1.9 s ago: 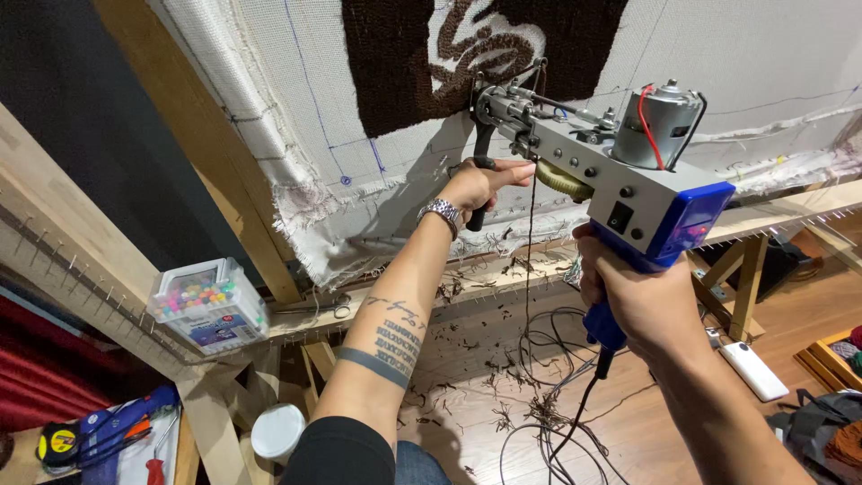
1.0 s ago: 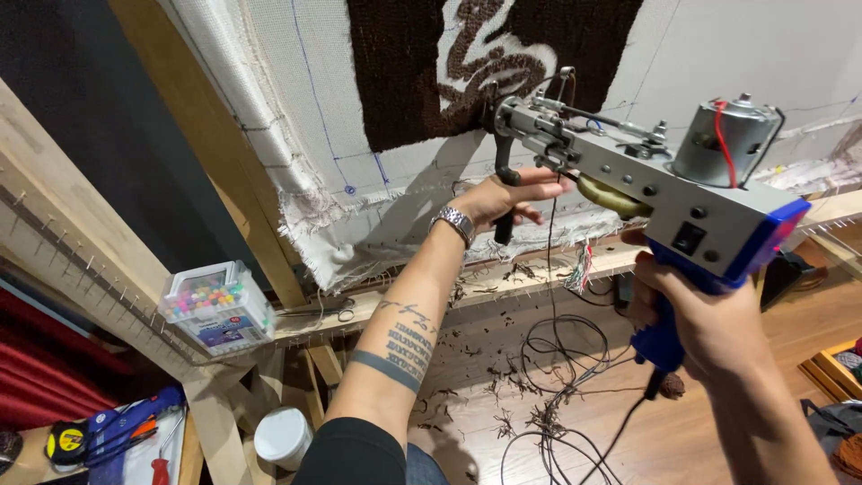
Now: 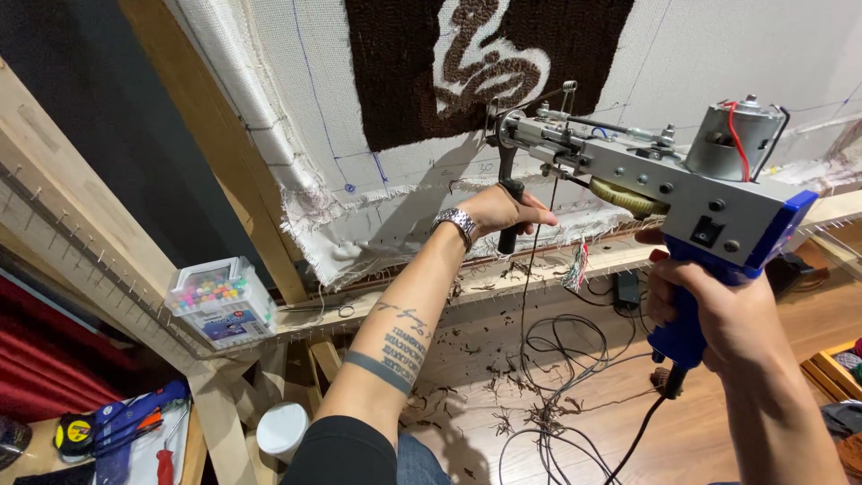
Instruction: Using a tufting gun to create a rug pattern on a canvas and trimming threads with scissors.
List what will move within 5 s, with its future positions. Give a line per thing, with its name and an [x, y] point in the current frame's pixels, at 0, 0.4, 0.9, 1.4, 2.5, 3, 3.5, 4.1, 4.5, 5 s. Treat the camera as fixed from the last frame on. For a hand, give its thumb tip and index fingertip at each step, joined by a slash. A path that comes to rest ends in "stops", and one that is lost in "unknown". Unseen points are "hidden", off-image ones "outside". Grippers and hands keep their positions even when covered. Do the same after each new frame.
blue and silver tufting gun: [680, 193] [655, 178] [593, 195] [604, 181] [726, 196] [702, 192] [676, 185] [634, 180] [636, 169] [616, 178]
left hand: [556, 220]/[551, 224] [550, 198]/[554, 191] [524, 180]/[522, 170] [522, 166]/[518, 164] [583, 196]/[585, 194] [560, 223]/[552, 220] [562, 217]/[559, 215] [550, 192]/[551, 187] [553, 184]/[554, 174] [540, 169]/[542, 167]
right hand: [655, 259]/[640, 243] [631, 240]/[618, 225] [566, 251]/[558, 260] [563, 241]/[562, 241] [700, 283]/[678, 242] [674, 272]/[657, 241] [651, 252]/[640, 232] [609, 246]/[603, 223] [611, 238]/[601, 228] [591, 240]/[584, 228]

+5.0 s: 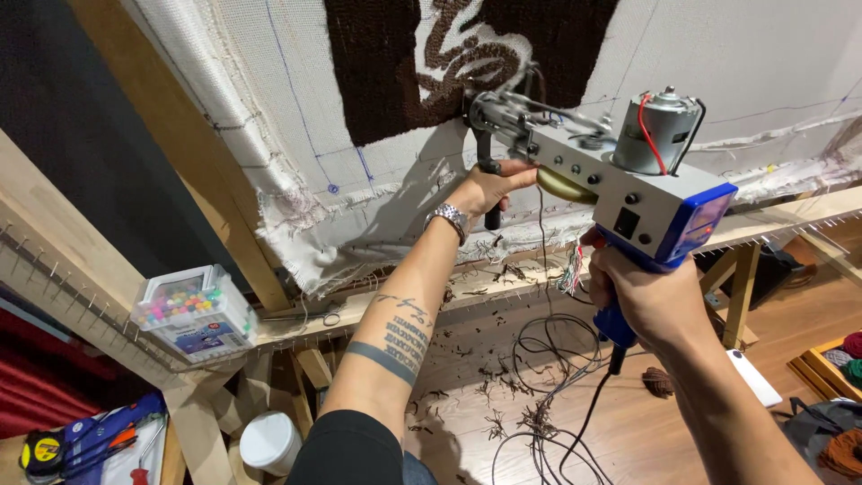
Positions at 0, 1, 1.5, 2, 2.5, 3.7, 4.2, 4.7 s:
blue and silver tufting gun: [622, 186] [735, 208] [743, 205] [704, 196] [683, 186] [625, 170] [705, 206] [744, 209]
left hand: [537, 173]/[538, 170] [580, 192]/[597, 192] [578, 206]/[592, 193] [568, 210]/[574, 212] [568, 198]/[570, 198] [533, 162]/[540, 161] [571, 195]/[577, 186] [586, 206]/[584, 177]
right hand: [597, 258]/[589, 244] [705, 287]/[708, 276] [720, 295]/[690, 253] [685, 277]/[664, 254] [665, 264]/[652, 246] [597, 238]/[594, 230] [673, 280]/[659, 257] [711, 300]/[700, 280]

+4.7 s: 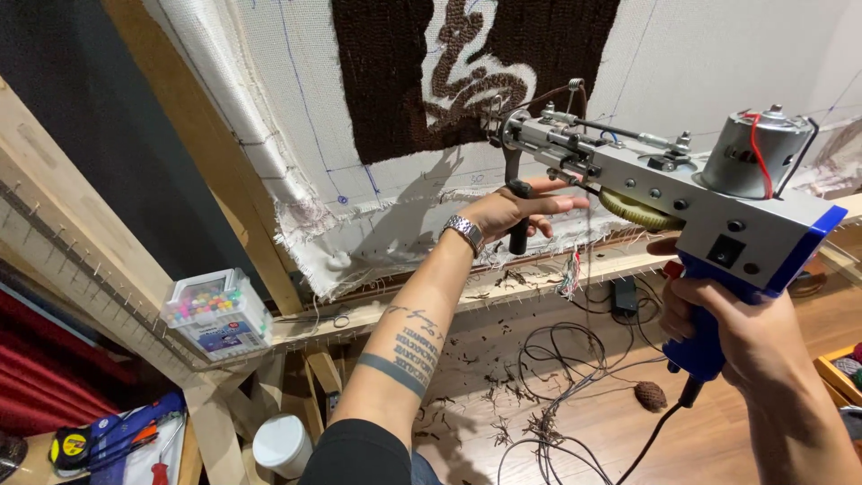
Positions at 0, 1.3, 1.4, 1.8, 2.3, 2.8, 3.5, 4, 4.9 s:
blue and silver tufting gun: [700, 205] [650, 197] [647, 198] [678, 203] [672, 200] [644, 191] [600, 180] [624, 187] [714, 215]
left hand: [566, 206]/[570, 182] [552, 218]/[547, 220] [555, 208]/[545, 219] [558, 223]/[555, 222] [552, 227]/[549, 227] [552, 204]/[552, 203] [526, 180]/[533, 173] [537, 183]/[539, 174] [584, 202]/[592, 212]
right hand: [670, 282]/[662, 267] [628, 259]/[613, 241] [626, 261]/[615, 241] [656, 271]/[646, 253] [649, 273]/[632, 247] [621, 254]/[616, 240] [573, 239]/[570, 237] [593, 249]/[585, 232] [690, 291]/[664, 257]

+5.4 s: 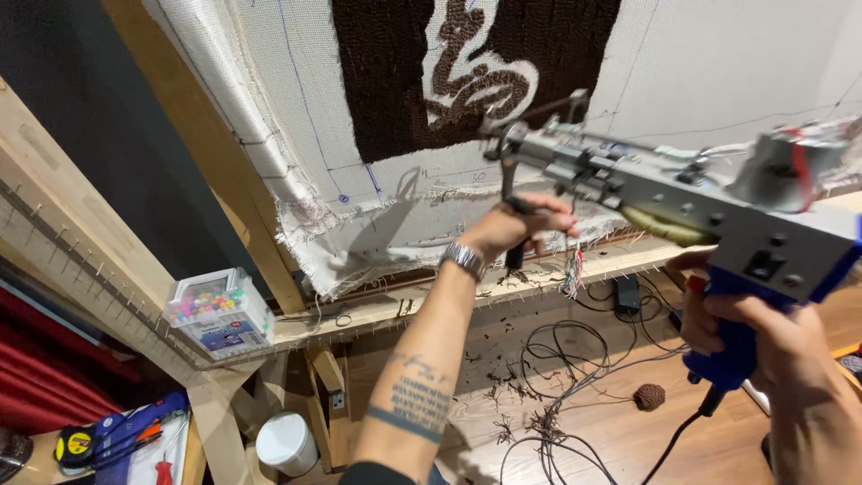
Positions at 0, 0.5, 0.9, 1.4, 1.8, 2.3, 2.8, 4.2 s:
blue and silver tufting gun: [721, 218] [609, 261] [594, 264] [584, 253] [501, 213] [532, 233] [568, 255] [614, 274]
small dark brown yarn ball: [649, 396] [649, 396] [649, 396] [649, 396] [658, 395] [641, 398] [515, 422] hidden
left hand: [568, 222]/[575, 221] [490, 276]/[495, 293] [477, 274]/[482, 289] [467, 266]/[468, 279] [422, 255]/[427, 258] [452, 265]/[457, 262] [459, 270]/[462, 276] [498, 299]/[497, 294]
right hand: [711, 304]/[679, 267] [645, 325]/[614, 314] [680, 302]/[614, 306] [537, 415]/[551, 411] [732, 408]/[746, 426] [807, 187]/[812, 174] [692, 165]/[685, 164] [608, 313]/[612, 325]

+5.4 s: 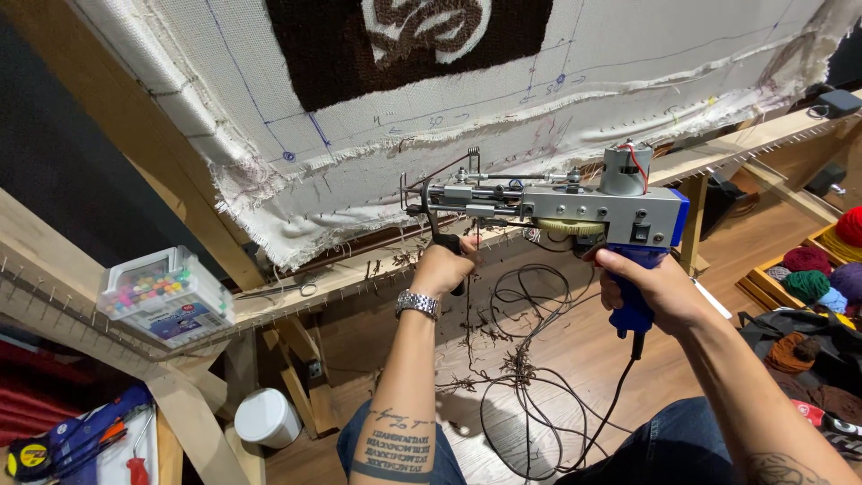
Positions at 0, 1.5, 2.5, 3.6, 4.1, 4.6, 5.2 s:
blue and silver tufting gun: [606, 213] [637, 120] [564, 130] [691, 121] [700, 124] [652, 120] [617, 116]
left hand: [488, 263]/[482, 261] [518, 131]/[519, 131] [477, 126]/[468, 126] [530, 123]/[544, 125] [519, 149]/[551, 127] [525, 154]/[523, 162] [512, 138]/[511, 141]
right hand: [596, 256]/[599, 271] [612, 181]/[610, 181] [532, 190]/[532, 198] [657, 207]/[642, 180] [666, 205]/[647, 174] [631, 192]/[617, 173] [595, 185]/[589, 169]

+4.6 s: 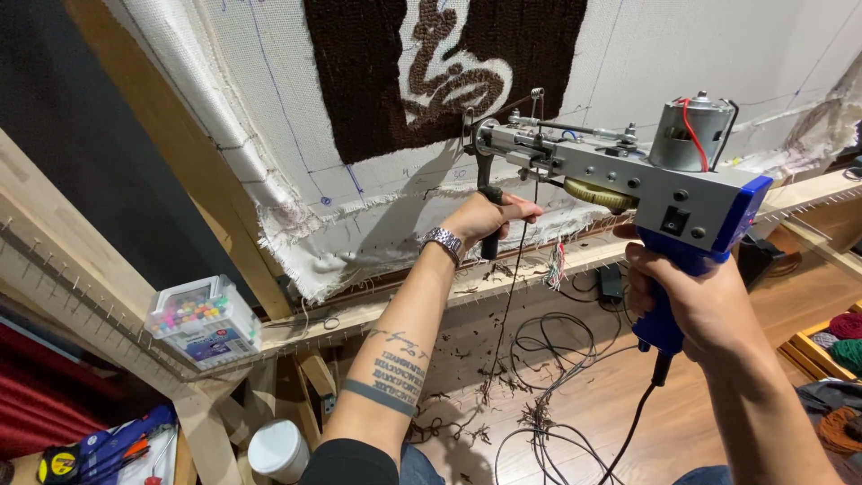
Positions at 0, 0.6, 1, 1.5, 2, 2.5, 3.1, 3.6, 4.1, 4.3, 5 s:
blue and silver tufting gun: [653, 186] [622, 180] [569, 198] [574, 185] [593, 181] [693, 183] [657, 188] [649, 189] [636, 183] [627, 179] [582, 176]
left hand: [538, 209]/[537, 216] [527, 194]/[527, 196] [505, 183]/[503, 179] [501, 171]/[499, 167] [509, 179]/[512, 170] [539, 180]/[550, 189] [534, 210]/[541, 212] [522, 226]/[521, 230] [512, 222]/[515, 229] [523, 223]/[510, 221] [507, 180]/[502, 176]
right hand: [630, 251]/[619, 233] [598, 242]/[593, 228] [541, 245]/[542, 271] [541, 237]/[540, 250] [562, 236]/[555, 223] [655, 255]/[640, 228] [633, 256]/[621, 236] [624, 253]/[614, 235] [615, 245]/[607, 230] [606, 243]/[598, 228] [553, 241]/[553, 234]

